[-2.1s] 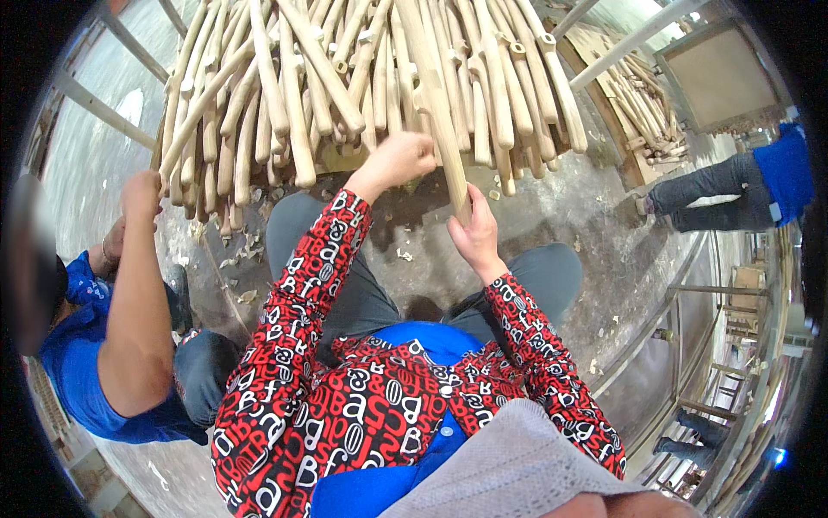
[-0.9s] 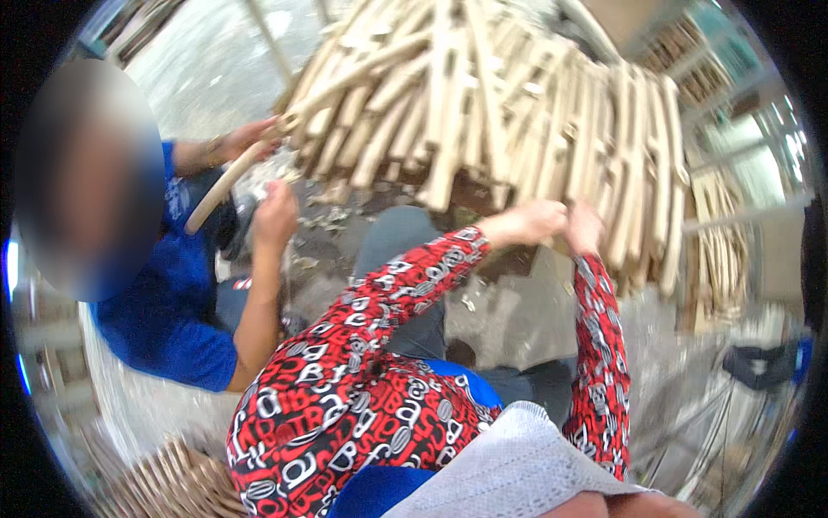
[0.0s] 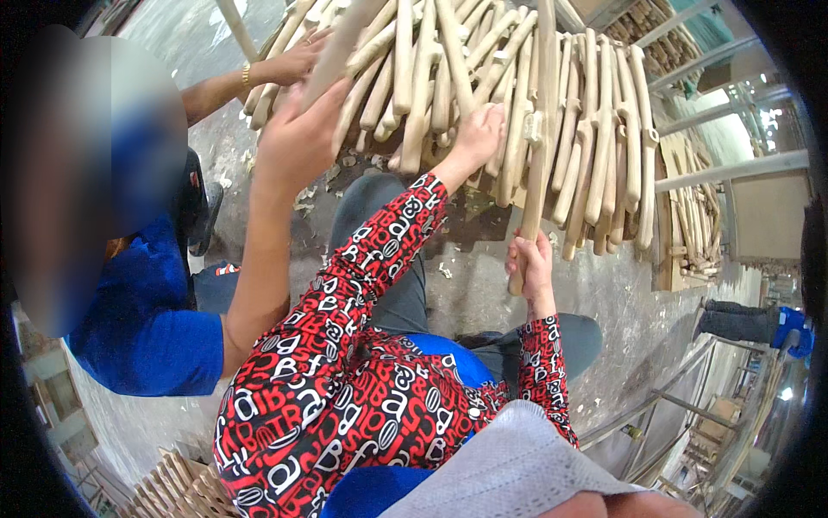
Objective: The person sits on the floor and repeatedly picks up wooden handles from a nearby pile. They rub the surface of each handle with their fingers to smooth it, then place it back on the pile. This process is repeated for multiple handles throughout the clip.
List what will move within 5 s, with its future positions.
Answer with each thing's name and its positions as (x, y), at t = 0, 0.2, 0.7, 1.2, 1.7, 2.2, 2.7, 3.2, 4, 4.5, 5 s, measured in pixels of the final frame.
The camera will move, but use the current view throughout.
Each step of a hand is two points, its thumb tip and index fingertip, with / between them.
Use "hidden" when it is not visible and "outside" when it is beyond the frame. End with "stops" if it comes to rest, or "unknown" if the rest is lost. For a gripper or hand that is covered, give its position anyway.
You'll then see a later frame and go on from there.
curved wooden handle: (545, 110) (555, 118) (527, 130) (517, 138) (527, 152) (530, 149) (533, 150) (540, 161) (517, 153) (501, 146) (502, 150)
left hand: (508, 112)/(509, 118) (526, 131)/(527, 132) (527, 162)/(519, 177) (536, 167)/(525, 167) (526, 188)/(523, 192) (529, 187)/(518, 191) (535, 187)/(524, 188) (536, 187)/(533, 182) (516, 187)/(501, 179) (503, 189)/(487, 190) (494, 184)/(476, 181)
right hand: (518, 237)/(519, 232) (521, 253)/(521, 247) (513, 276)/(505, 267) (502, 275)/(488, 276) (496, 253)/(494, 254) (498, 251)/(493, 258) (499, 249)/(495, 253) (504, 260)/(502, 266) (487, 268)/(490, 261) (488, 276)/(500, 265) (487, 257)/(491, 255)

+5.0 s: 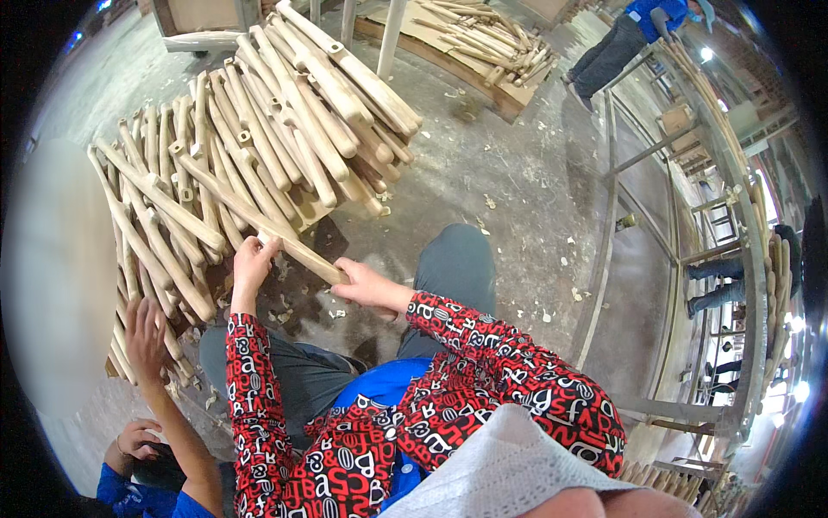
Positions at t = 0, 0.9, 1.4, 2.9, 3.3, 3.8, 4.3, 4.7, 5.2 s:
curved wooden handle: (251, 215) (257, 182) (259, 189) (284, 172) (280, 182) (288, 170) (295, 170) (291, 157) (316, 157)
crumpled wad of masking tape: hidden hidden hidden hidden hidden hidden hidden (287, 264) (308, 269)
left hand: (277, 237)/(270, 248) (277, 229)/(273, 221) (277, 234)/(273, 236) (282, 218)/(274, 212) (279, 221)/(282, 222) (292, 217)/(298, 218) (292, 226)/(295, 226) (283, 217)/(290, 222) (294, 221)/(293, 231)
right hand: (329, 287)/(336, 276) (333, 287)/(333, 262) (334, 285)/(337, 260) (351, 282)/(347, 254) (359, 273)/(357, 245) (358, 259)/(360, 234) (350, 259)/(352, 232) (346, 270)/(342, 240) (348, 267)/(347, 241)

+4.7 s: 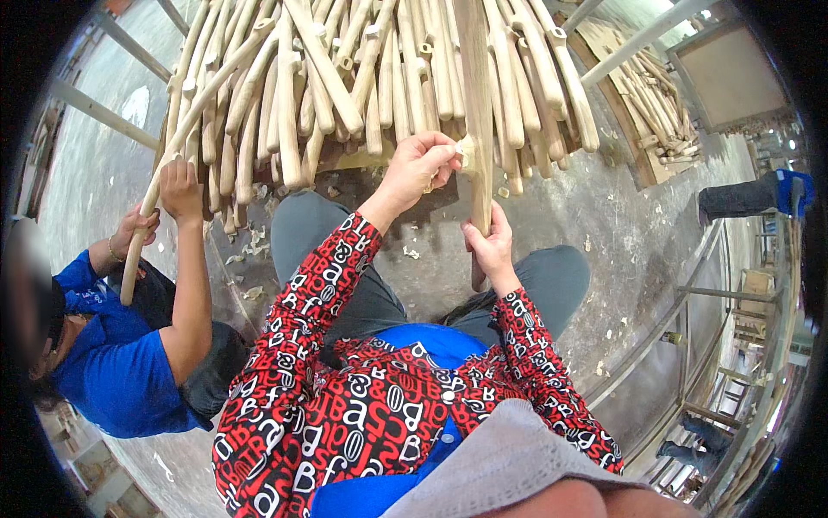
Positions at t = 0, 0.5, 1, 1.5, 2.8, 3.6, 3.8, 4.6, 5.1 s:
curved wooden handle: (477, 97) (499, 112) (483, 109) (472, 113) stops
crumpled wad of masking tape: (428, 185) (445, 203) (439, 153) hidden hidden hidden hidden (440, 194) (411, 154)
left hand: (454, 143)/(455, 152) (461, 154)/(455, 162) (469, 154)/(459, 138) (452, 156)/(443, 153) (455, 157)/(449, 155) (453, 153)/(449, 151) (453, 151)/(448, 153) (458, 147)/(459, 157) (412, 119)/(421, 115)
right hand: (464, 225)/(475, 198) (467, 224)/(479, 201) (461, 223)/(468, 200) (467, 220)/(486, 197) (472, 223)/(488, 198) (462, 225)/(474, 202) (455, 227)/(462, 207) (473, 240)/(455, 214) (496, 235)/(466, 218)

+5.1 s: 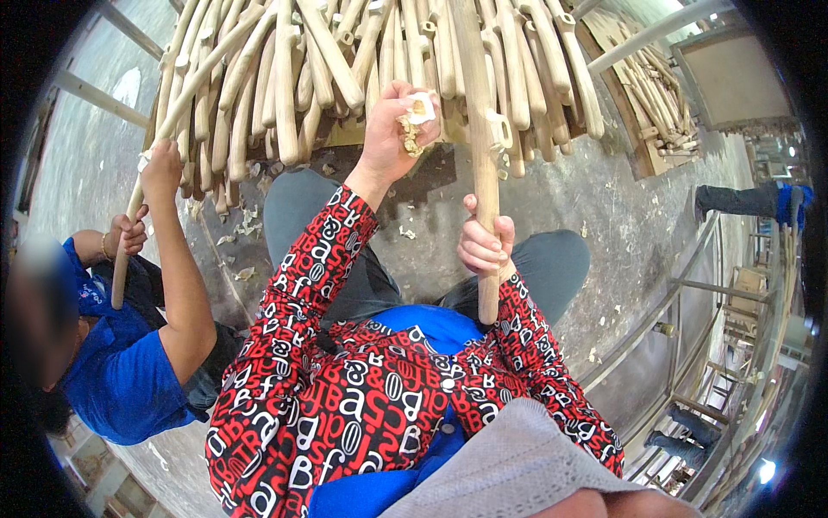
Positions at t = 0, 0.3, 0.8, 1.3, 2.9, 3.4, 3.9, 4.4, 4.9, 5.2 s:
curved wooden handle: (476, 91) (469, 87) (447, 93) (442, 96) (446, 98) (449, 108) (435, 104) (430, 115) (438, 112) (438, 114)
crumpled wad of masking tape: (413, 131) (443, 143) hidden hidden (423, 164) (410, 125) hidden hidden hidden hidden
left hand: (414, 95)/(424, 91) (471, 142)/(467, 126) (456, 142)/(445, 141) (452, 143)/(447, 144) (441, 126)/(444, 137) (412, 95)/(416, 92) (434, 120)/(435, 121) (424, 114)/(416, 124) (457, 154)/(456, 139) (458, 153)/(455, 143)
right hand: (499, 217)/(468, 199) (486, 197)/(460, 182) (459, 200)/(436, 188) (460, 195)/(441, 189) (470, 192)/(447, 185) (491, 203)/(464, 196) (477, 203)/(447, 203) (462, 205)/(427, 209) (466, 204)/(433, 214) (465, 206)/(430, 219)

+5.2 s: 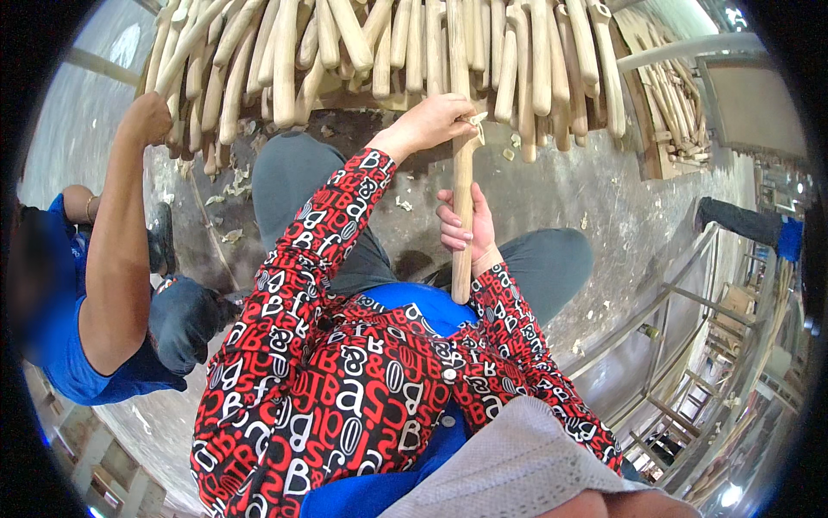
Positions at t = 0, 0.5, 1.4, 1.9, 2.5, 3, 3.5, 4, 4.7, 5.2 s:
left hand: (477, 129)/(475, 118) (476, 133)/(475, 118) (475, 124)/(474, 116) (460, 124)/(465, 122) (460, 120)/(464, 119) (464, 122)/(467, 117) (447, 85)/(445, 79) (455, 96)/(460, 88) (467, 125)/(472, 120) (466, 118)/(471, 112)

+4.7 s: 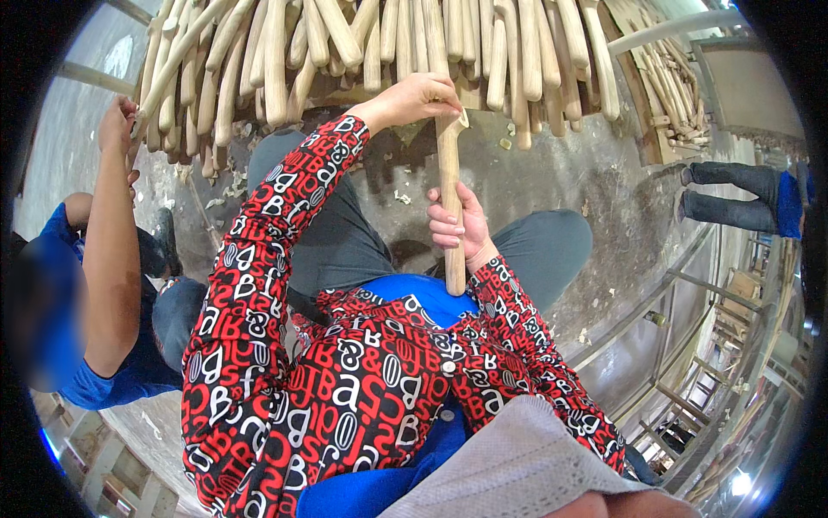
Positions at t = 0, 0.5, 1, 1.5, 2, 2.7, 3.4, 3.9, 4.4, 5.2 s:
curved wooden handle: (441, 80) (441, 73) (439, 75) (437, 75) (434, 77) (439, 76) (442, 87) (443, 71) (496, 31) hidden
crumpled wad of masking tape: hidden hidden hidden hidden hidden (383, 96) (389, 86) (370, 61) (354, 38) (372, 64)
left hand: (457, 115)/(462, 110) (456, 108)/(461, 101) (451, 91)/(449, 91) (454, 104)/(452, 99) (431, 87)/(426, 86) (389, 52)/(388, 39) (374, 27)/(381, 47) (381, 32)/(385, 27) (344, 11)/(361, 18) (376, 10)/(381, 12)
right hand: (460, 181)/(435, 195) (459, 181)/(435, 194) (458, 182)/(430, 195) (458, 182)/(429, 195) (434, 228)/(429, 227) (432, 228)/(437, 221) (438, 232)/(443, 221) (452, 228)/(459, 213) (494, 61)/(506, 38) (418, 38)/(409, 46)

